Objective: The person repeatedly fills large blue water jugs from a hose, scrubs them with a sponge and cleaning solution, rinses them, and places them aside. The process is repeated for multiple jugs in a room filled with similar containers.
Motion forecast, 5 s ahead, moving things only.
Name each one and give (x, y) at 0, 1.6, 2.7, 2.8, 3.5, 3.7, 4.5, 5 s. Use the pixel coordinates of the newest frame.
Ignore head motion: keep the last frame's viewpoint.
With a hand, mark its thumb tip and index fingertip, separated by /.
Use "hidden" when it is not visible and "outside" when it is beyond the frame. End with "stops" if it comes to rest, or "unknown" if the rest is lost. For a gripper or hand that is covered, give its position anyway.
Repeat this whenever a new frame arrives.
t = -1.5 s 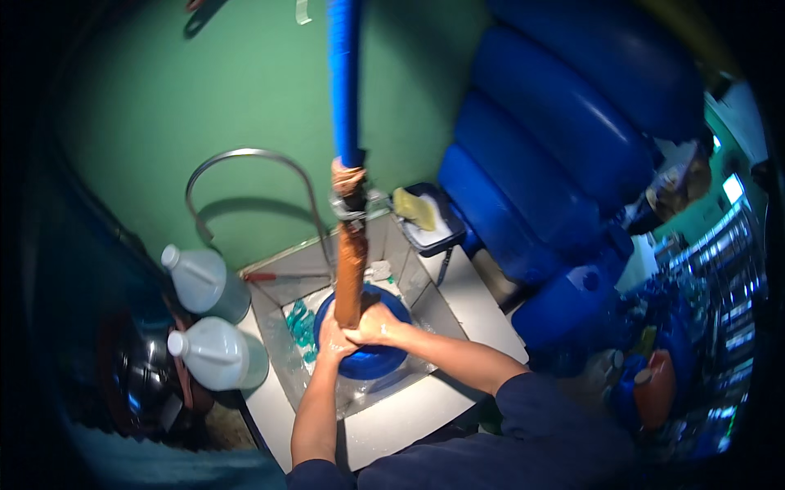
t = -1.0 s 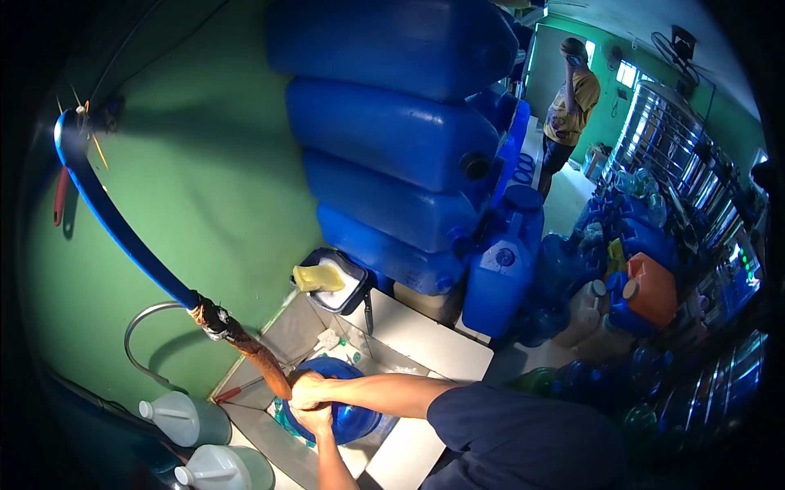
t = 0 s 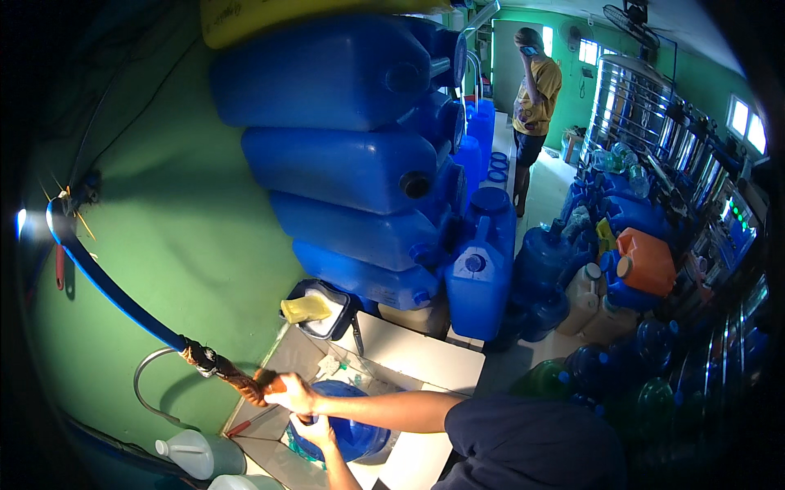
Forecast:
round blue water jug with white logo: (341, 423) (341, 422) (333, 424) (333, 424) (333, 424) (345, 427) (344, 410) (277, 442)
left hand: (321, 409)/(304, 408) (290, 407)/(289, 406) (299, 403)/(290, 404) (299, 403)/(290, 404) (298, 404)/(291, 406) (308, 413)/(299, 408) (258, 469)/(265, 455) outside
right hand: (266, 397)/(270, 394) (292, 414)/(285, 413) (298, 415)/(299, 410) (298, 414)/(299, 411) (301, 417)/(301, 413) (315, 432)/(311, 421) (391, 310)/(380, 298) (368, 386)/(360, 388)

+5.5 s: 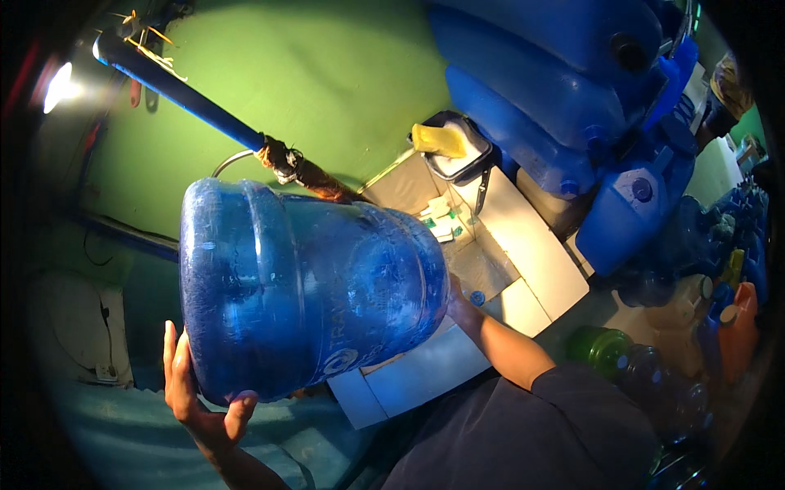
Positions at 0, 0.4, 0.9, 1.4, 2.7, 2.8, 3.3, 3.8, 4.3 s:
round blue water jug with white logo: (313, 292) (308, 293) (331, 295) (399, 279) (420, 269) (420, 268) (429, 263) (434, 263) (435, 266)
blue hose with brown cloth sleeve: (307, 174) (307, 174) (307, 174) (307, 174) (326, 186) (325, 186) (315, 189) stops
left hand: (253, 392)/(186, 332) (264, 402)/(186, 338) (350, 439)/(285, 344) (317, 307)/(298, 288) (364, 243)/(361, 223) (363, 243)/(359, 223) (364, 241)/(361, 220) (385, 244)/(368, 219) (396, 252)/(389, 232)
right hand: (430, 266)/(416, 270) (423, 268)/(407, 274) (402, 279)/(383, 286) (494, 221)/(486, 219) (376, 259)/(385, 236) (376, 258)/(387, 236) (383, 249)/(383, 234) (389, 254)/(395, 230) (387, 252)/(393, 235)

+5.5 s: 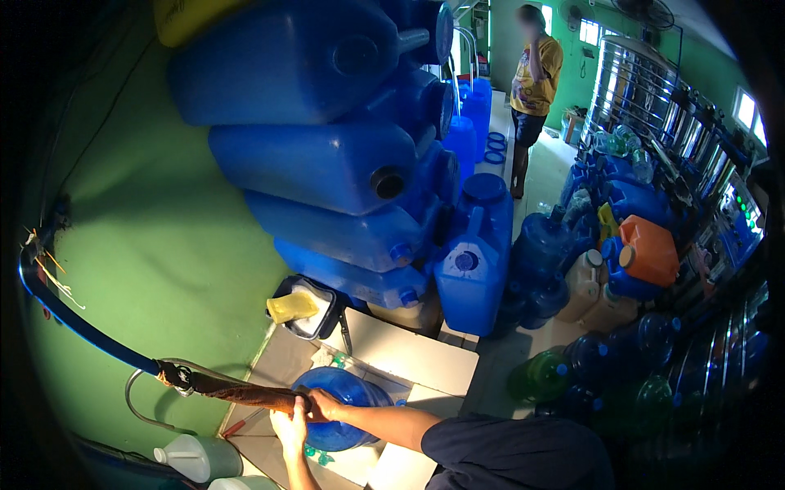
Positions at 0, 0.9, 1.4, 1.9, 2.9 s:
round blue water jug with white logo: (339, 409) (308, 419) (312, 425) (309, 437) (305, 467)
left hand: (300, 401)/(293, 396) (268, 410)/(255, 402) (273, 416)/(263, 412) (217, 415)/(204, 412) outside
right hand: (299, 417)/(296, 400) (263, 410)/(262, 402) (271, 421)/(267, 412) (287, 406)/(282, 392) (358, 365)/(352, 372)

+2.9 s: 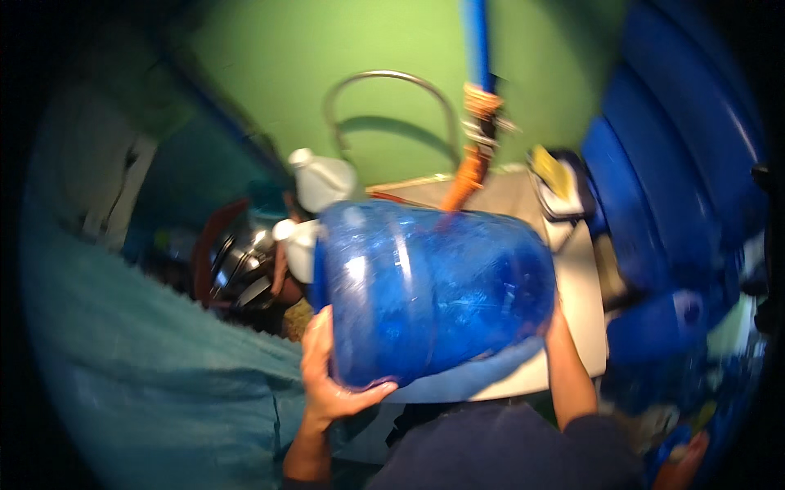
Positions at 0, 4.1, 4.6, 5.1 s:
round blue water jug with white logo: (432, 294) hidden hidden (386, 322)
small blue jug cap: hidden hidden (453, 293) (481, 284)
right hand: (549, 270)/(535, 267) (451, 286)/(449, 286) (461, 292)/(459, 293) (486, 287)/(484, 273)

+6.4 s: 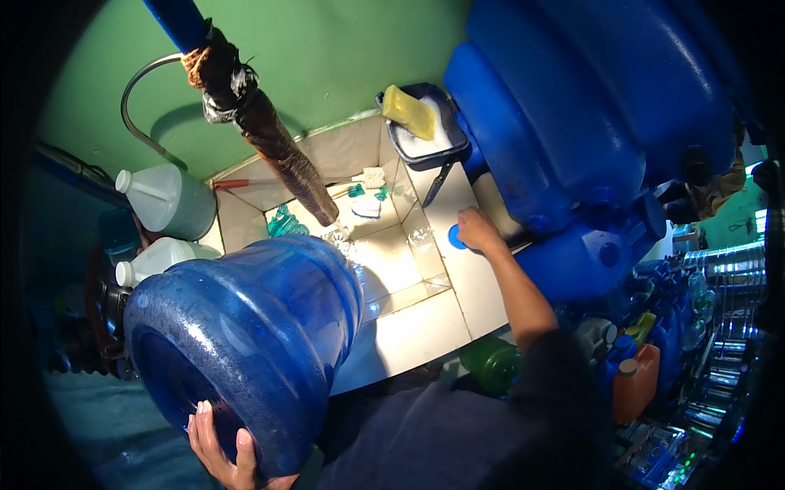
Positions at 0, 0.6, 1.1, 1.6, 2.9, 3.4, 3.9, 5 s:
round blue water jug with white logo: (248, 349) (262, 348) (255, 320) (249, 302) (562, 444) (556, 429) (550, 423) (550, 423)
small blue jug cap: (456, 236) hidden hidden hidden (587, 464) hidden hidden hidden
round blue water jug with sealed neck: hidden hidden hidden hidden (610, 290) (610, 290) (610, 290) (670, 340)
left hand: (293, 452)/(232, 424) (326, 472)/(285, 423) (311, 456)/(260, 410) (228, 454)/(152, 419) (440, 394)/(453, 357) (420, 394)/(428, 360) (437, 381)/(445, 354) (463, 345)/(460, 322)
right hand: (465, 227)/(463, 226) (346, 262)/(334, 269) (366, 262)/(354, 273) (382, 239)/(362, 246) (585, 456)/(587, 458) (570, 435)/(578, 438) (574, 418)/(590, 423) (681, 353)/(687, 364)

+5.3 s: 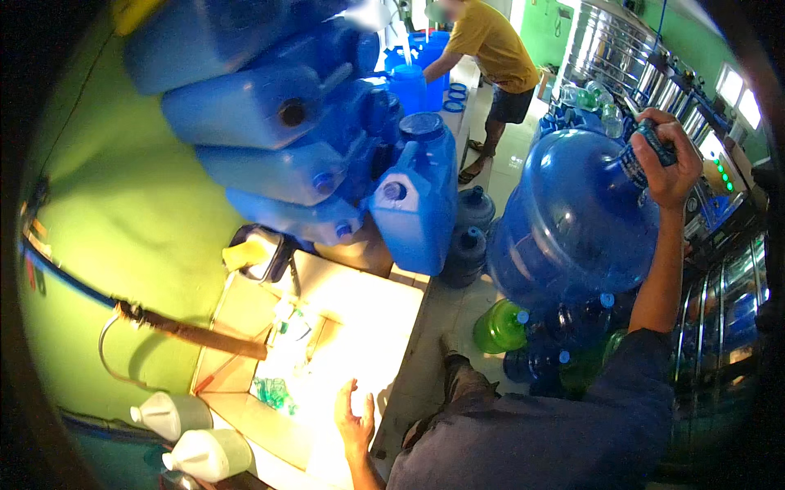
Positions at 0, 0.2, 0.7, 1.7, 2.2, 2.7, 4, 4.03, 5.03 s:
round blue water jug with sealed neck: (574, 218) (497, 322) (245, 396) (296, 366) (299, 366) (297, 365) (297, 377) (298, 377) (295, 367)
left hand: (369, 398)/(352, 383) (338, 431)/(309, 411) (208, 393)/(192, 382) (253, 361)/(255, 360) (258, 366)/(249, 366) (264, 366)/(255, 365) (267, 374)/(262, 383) (268, 373)/(263, 382) (266, 372)/(264, 370)
right hand: (636, 133)/(654, 140) (551, 210)/(590, 198) (194, 407)/(187, 375) (260, 359)/(260, 353) (260, 348)/(265, 352) (285, 352)/(285, 348) (278, 354)/(285, 354) (274, 352)/(279, 355) (270, 341)/(274, 349)

